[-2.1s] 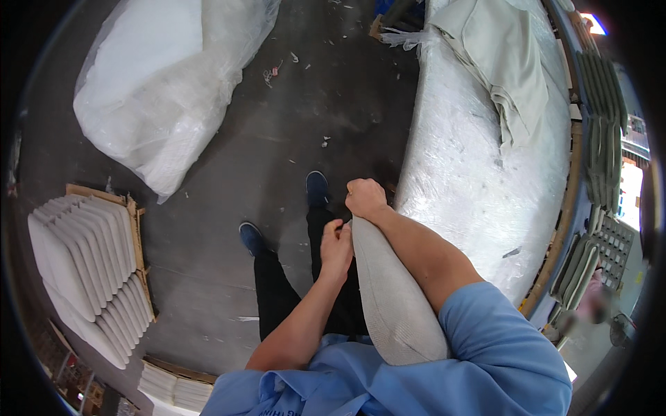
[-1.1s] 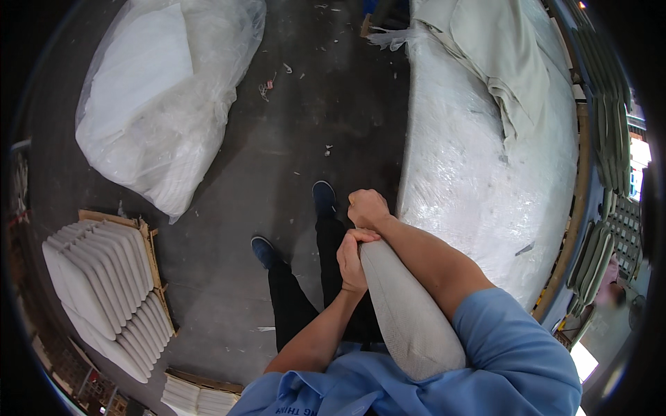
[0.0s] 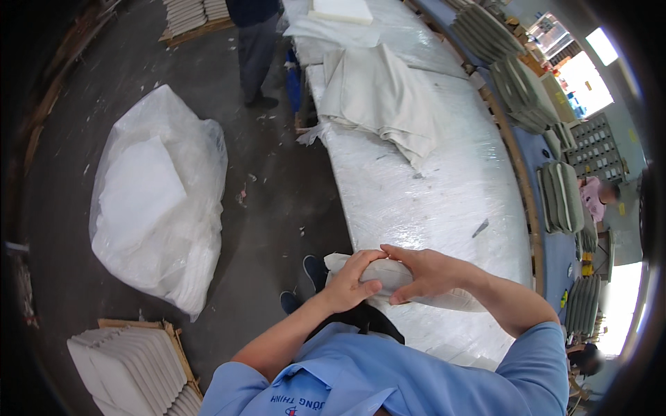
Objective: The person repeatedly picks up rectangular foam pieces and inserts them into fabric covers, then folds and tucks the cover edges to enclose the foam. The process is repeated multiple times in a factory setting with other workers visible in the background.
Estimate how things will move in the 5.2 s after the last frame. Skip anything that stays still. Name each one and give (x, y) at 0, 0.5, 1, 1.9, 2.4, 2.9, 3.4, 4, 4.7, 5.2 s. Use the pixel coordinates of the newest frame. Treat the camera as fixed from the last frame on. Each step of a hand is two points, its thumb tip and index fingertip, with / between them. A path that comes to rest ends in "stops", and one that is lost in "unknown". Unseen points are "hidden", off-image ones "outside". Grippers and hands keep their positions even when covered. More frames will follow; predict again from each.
foam cushion in light gray fabric cover: (401, 283) (392, 300) (397, 299) (427, 302) (438, 301) (442, 299) (423, 312) (391, 339) (380, 330) (383, 330)
left hand: (382, 281)/(386, 256) (376, 298)/(386, 270) (365, 303)/(383, 267) (387, 306)/(400, 273) (403, 312)/(426, 285) (413, 318)/(403, 280) (404, 308)/(386, 294) (390, 301)/(379, 285) (384, 276)/(380, 258) (387, 264)/(379, 265)
right hand: (393, 303)/(386, 248) (384, 300)/(386, 252) (374, 307)/(377, 262) (400, 311)/(412, 270) (432, 321)/(458, 292) (427, 317)/(449, 296) (438, 338)/(441, 326) (401, 300)/(402, 286) (407, 266)/(403, 265) (408, 257)/(405, 260)

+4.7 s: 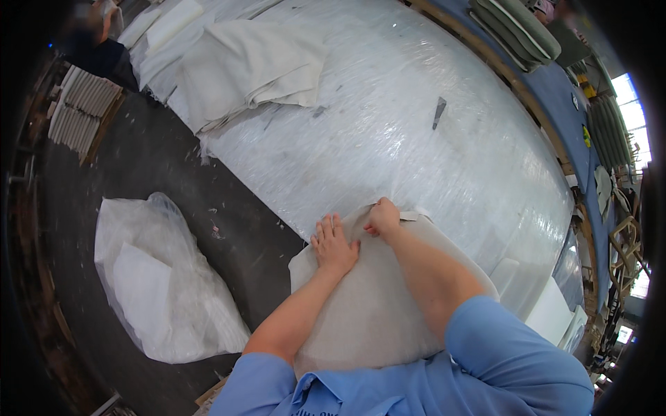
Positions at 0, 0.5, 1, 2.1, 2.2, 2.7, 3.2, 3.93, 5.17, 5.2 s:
foam cushion in light gray fabric cover: (380, 296) (382, 296) (385, 295) (377, 297) (377, 299) (379, 293) (374, 293) (413, 286) (465, 267) (464, 265)
left hand: (353, 238)/(338, 222) (351, 222)/(345, 227) (348, 217)/(342, 221) (340, 232)/(326, 239) (338, 231)/(326, 238) (335, 225)/(326, 232) (338, 227)/(329, 234) (371, 349)/(376, 315) (463, 279)/(479, 243) (462, 280)/(478, 243)
right hand: (375, 211)/(373, 211) (373, 199)/(373, 203) (364, 219)/(369, 223) (365, 205)/(366, 205) (364, 206)/(366, 206) (366, 206)/(367, 205) (379, 201)/(385, 205) (401, 344)/(408, 313) (482, 240)/(470, 240) (481, 238)/(469, 239)

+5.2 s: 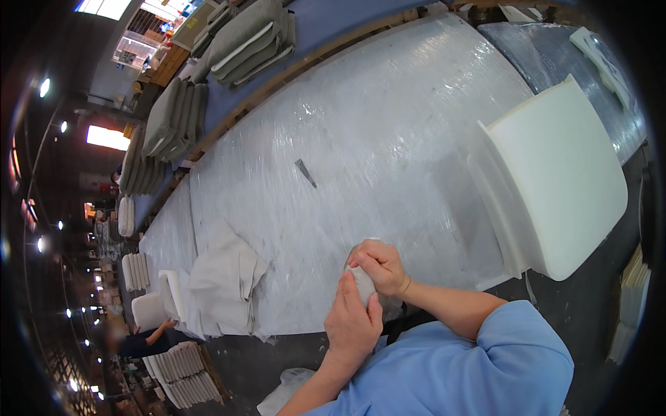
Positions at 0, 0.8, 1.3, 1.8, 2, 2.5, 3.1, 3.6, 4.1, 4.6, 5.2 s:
foam cushion in light gray fabric cover: (364, 288) (363, 289) (337, 312) (302, 316) (308, 313) (318, 289) (326, 278) (328, 274) (331, 275) (322, 274) (320, 275)
left hand: (374, 297)/(347, 273) (382, 293)/(357, 269) (330, 297)/(347, 289) (291, 334)/(278, 294) (313, 329)/(287, 292) (322, 295)/(292, 261) (285, 213)/(299, 198) (294, 217)/(294, 190) (288, 201)/(296, 196) (280, 186)/(293, 193) (274, 197)/(282, 186)
right hand: (358, 257)/(356, 266) (364, 245)/(357, 262) (342, 229)/(332, 243) (308, 267)/(303, 245) (313, 273)/(314, 249) (318, 227)/(291, 204) (298, 184)/(301, 192) (286, 171)/(299, 186) (286, 166)/(297, 187) (292, 163)/(305, 182) (291, 162)/(304, 181)

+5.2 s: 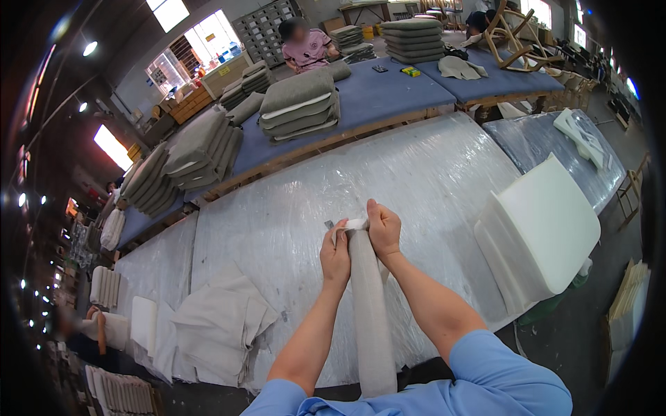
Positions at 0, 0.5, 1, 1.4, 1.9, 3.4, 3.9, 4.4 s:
foam cushion in light gray fabric cover: (370, 307) (378, 305) (374, 308) (378, 307) (390, 306) (378, 296) (374, 297) (371, 286)
left hand: (342, 230)/(347, 223) (356, 226)/(367, 226) (353, 217)/(361, 228) (355, 213)/(365, 226) (369, 211)/(380, 220) (347, 208)/(356, 218) (342, 204)/(356, 214) (346, 202)/(362, 213)
right hand: (367, 201)/(369, 222) (372, 199)/(379, 222) (364, 205)/(369, 214) (367, 203)/(367, 207) (380, 198)/(381, 202) (349, 212)/(351, 216) (348, 196)/(357, 205) (372, 363)/(373, 358)

